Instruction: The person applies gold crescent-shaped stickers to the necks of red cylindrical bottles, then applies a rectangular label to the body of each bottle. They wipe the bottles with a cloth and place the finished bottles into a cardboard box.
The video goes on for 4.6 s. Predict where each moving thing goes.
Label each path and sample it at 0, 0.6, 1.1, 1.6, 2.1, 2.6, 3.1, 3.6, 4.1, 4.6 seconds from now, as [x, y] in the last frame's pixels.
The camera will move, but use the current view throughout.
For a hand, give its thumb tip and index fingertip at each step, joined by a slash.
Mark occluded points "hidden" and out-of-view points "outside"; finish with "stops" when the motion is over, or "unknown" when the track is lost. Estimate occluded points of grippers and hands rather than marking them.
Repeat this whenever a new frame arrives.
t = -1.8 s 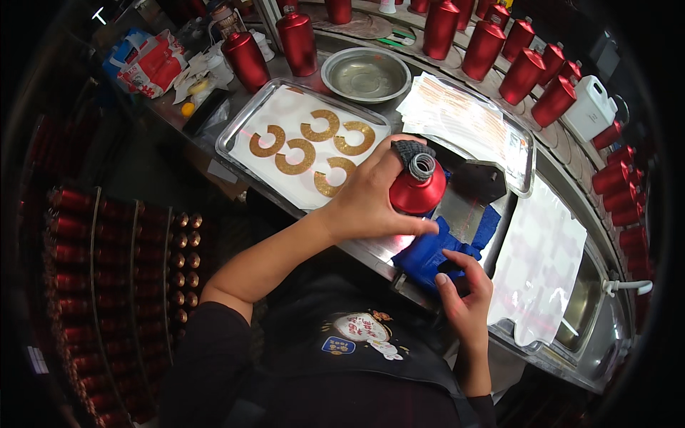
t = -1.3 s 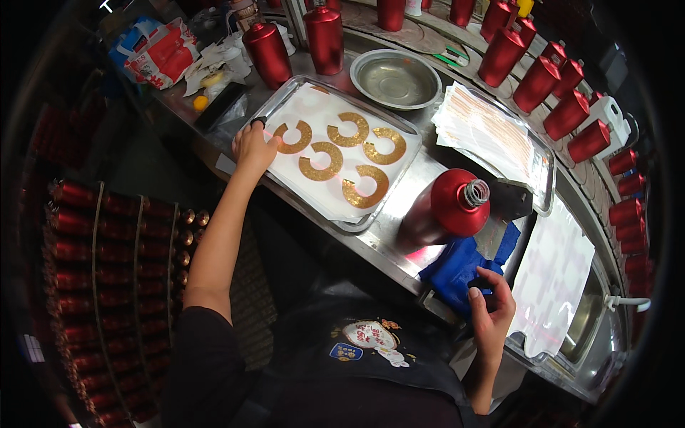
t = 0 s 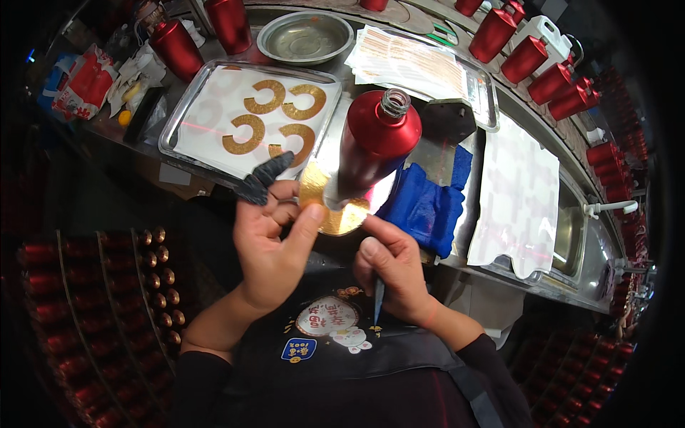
gold crescent sticker: [326, 212] [406, 150] [401, 130] [400, 129] [400, 127] [393, 125] [399, 128] [386, 135] [404, 142] [397, 145]
dark blue plastic scraper: [379, 295] [432, 198] [432, 190] [430, 186] [425, 187] [421, 184] [417, 186] [419, 177] [424, 177] [413, 191]
left hand: [315, 208]/[290, 171] [378, 154]/[359, 122] [379, 150]/[358, 108] [376, 134]/[361, 102] [383, 139]/[363, 102] [385, 147]/[360, 107] [385, 173]/[363, 136] [396, 178]/[394, 145] [386, 168]/[363, 98] [384, 182]/[368, 110]
right hand: [360, 245]/[342, 214] [433, 152]/[442, 103] [416, 140]/[419, 114] [410, 134]/[412, 108] [410, 133]/[413, 108] [406, 133]/[412, 107] [395, 138]/[407, 106] [413, 114]/[411, 103] [404, 120]/[397, 96] [397, 143]/[404, 126]

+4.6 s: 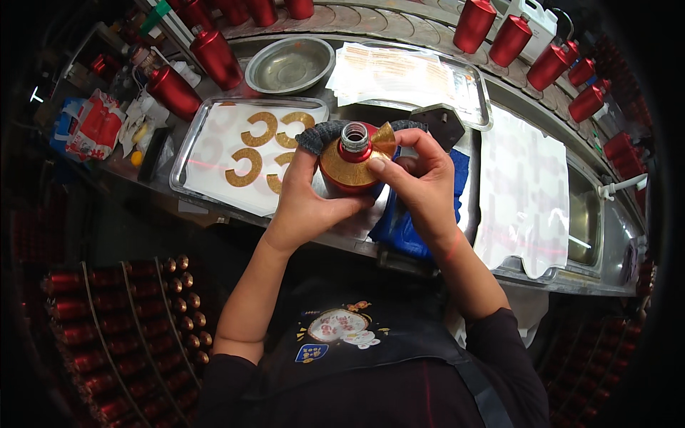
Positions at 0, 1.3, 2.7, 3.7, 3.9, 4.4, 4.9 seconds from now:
gold crescent sticker: [355, 169] [354, 174] [359, 178] [361, 176] [358, 179] [359, 181] [353, 185]
dark blue plastic scraper: [398, 205] [402, 208] [406, 209] [416, 184] [411, 190] [418, 142] [417, 161]
left hand: [368, 201]/[344, 133] [370, 205]/[340, 133] [359, 185]/[348, 138] [360, 182]/[350, 138] [355, 187]/[345, 135] [357, 190]/[347, 139] [362, 211]/[349, 140]
right hand: [376, 161]/[382, 143] [374, 160]/[375, 135] [370, 162]/[372, 146] [426, 135]/[402, 143] [400, 190]/[405, 157] [404, 135]/[414, 124] [410, 162]/[411, 144]

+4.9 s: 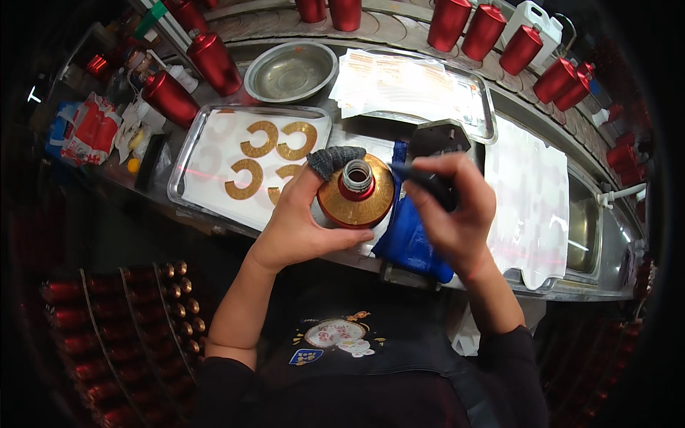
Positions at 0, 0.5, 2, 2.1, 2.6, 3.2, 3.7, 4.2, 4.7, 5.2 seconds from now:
red metallic bottle: [354, 196] [363, 197] [375, 190] [374, 190] [371, 191] [362, 188] [366, 191] [360, 192] [359, 197] [365, 200]
gold crescent sticker: [359, 205] [360, 199] [375, 192] [371, 191] [371, 194] [358, 193] [367, 196] [363, 199] [362, 208] [368, 208]
dark blue plastic scraper: [425, 183] [383, 212] [391, 216] [392, 216] [392, 218] [389, 213] [363, 248] [410, 211] [408, 146] [418, 161]
left hand: [367, 231]/[355, 158] [383, 223]/[361, 160] [396, 218]/[367, 157] [398, 220]/[367, 156] [395, 214]/[360, 157] [392, 213]/[350, 151] [390, 211]/[342, 167] [389, 217]/[345, 167] [365, 244]/[366, 159] [380, 241]/[355, 161]
right hand: [417, 183]/[419, 166] [393, 224]/[385, 217] [399, 218]/[388, 209] [399, 218]/[389, 209] [395, 223]/[389, 212] [393, 218]/[386, 208] [375, 254]/[362, 245] [394, 220]/[402, 203] [393, 147]/[398, 134] [400, 161]/[405, 147]

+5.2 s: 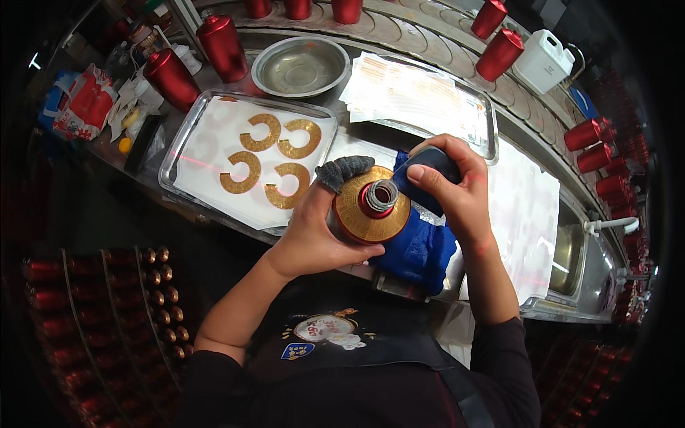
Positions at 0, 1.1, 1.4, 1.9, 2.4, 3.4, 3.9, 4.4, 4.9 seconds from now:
red metallic bottle: [368, 209] [378, 193] [372, 178] [371, 164] [384, 192] [407, 212] [400, 209] stops
gold crescent sticker: [371, 217] [382, 194] [378, 174] [369, 158] [401, 131] [427, 151] hidden hidden hidden
dark blue plastic scraper: [427, 177] [435, 185] [382, 240] [392, 223] [440, 262] [437, 271] [456, 292] [471, 308] [477, 307]
left hand: [379, 251]/[364, 169] [390, 232]/[364, 163] [384, 217]/[346, 157] [384, 205]/[342, 139] [417, 196]/[361, 153] [437, 187]/[411, 170] [397, 170]/[385, 166] [364, 184]/[359, 188] [363, 184]/[357, 186]
right hand: [410, 174]/[416, 161] [421, 192]/[427, 177] [382, 247]/[380, 237] [377, 221]/[372, 209] [410, 275]/[427, 237] [410, 276]/[440, 213] [457, 293]/[468, 276] [455, 291]/[463, 275] [459, 287]/[463, 273]

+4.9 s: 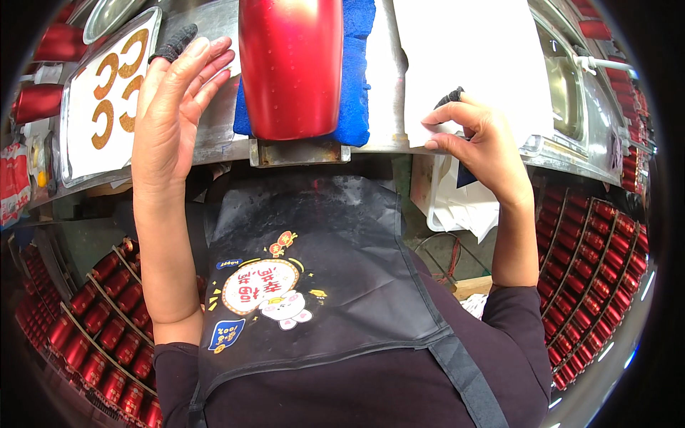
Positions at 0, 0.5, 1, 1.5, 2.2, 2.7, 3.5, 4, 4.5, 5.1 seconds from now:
dark blue plastic scraper: [467, 169] [463, 169] [450, 172] [455, 175] [475, 180] [476, 177] [560, 110] [475, 79] [568, 96] [578, 265]
white glossy cover sheet: [473, 56] [473, 56] [473, 56] [465, 54] [476, 59] [477, 62] [493, 50] [498, 26] [561, 38] [565, 211]
left hand: [188, 53]/[195, 60] [197, 53]/[193, 63] [187, 59]/[187, 62] [174, 63]/[183, 65] [422, 154]/[411, 119] [417, 151]/[406, 103] [415, 159]/[413, 109] [378, 194]/[385, 121] [318, 171]/[306, 90] [242, 130]/[242, 67]
right hand: [430, 141]/[430, 119] [432, 141]/[428, 125] [418, 149]/[423, 132] [427, 138]/[432, 136] [435, 132]/[439, 137] [434, 134]/[438, 139] [574, 73]/[576, 81] [468, 38]/[485, 42] [571, 46]/[575, 62] [599, 233]/[600, 224]

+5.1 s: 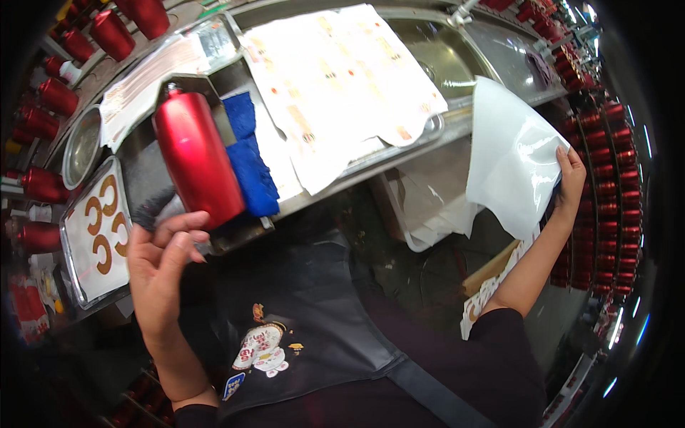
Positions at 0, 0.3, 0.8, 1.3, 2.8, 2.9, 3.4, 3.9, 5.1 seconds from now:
red metallic bottle: [197, 155] [197, 155] [197, 155] [197, 155] [197, 155] [197, 155] [197, 155] [197, 155] [217, 143]
dark blue plastic scraper: [558, 188] [495, 201] [489, 171] [482, 157] [320, 42] [358, 76] hidden hidden [350, 229]
white glossy cover sheet: [514, 155] [491, 163] hidden hidden hidden hidden hidden hidden hidden
thin gold label strip: hidden hidden hidden hidden [204, 17] [233, 57] [256, 226] [255, 215] [262, 210]
left hand: [181, 233]/[171, 194] [165, 226]/[160, 203] [118, 228]/[113, 213] [104, 193]/[101, 187] [167, 15]/[152, 1] [182, 75]/[161, 40] [226, 239]/[206, 229] [226, 232]/[187, 208] [244, 216]/[203, 189]
right hand: [557, 144]/[553, 136] [509, 184]/[508, 191] [504, 154]/[507, 150] [499, 119]/[500, 108] [232, 21]/[243, 27] [279, 47]/[287, 56] [285, 212]/[298, 209] [282, 203]/[295, 199] [295, 193]/[309, 196]

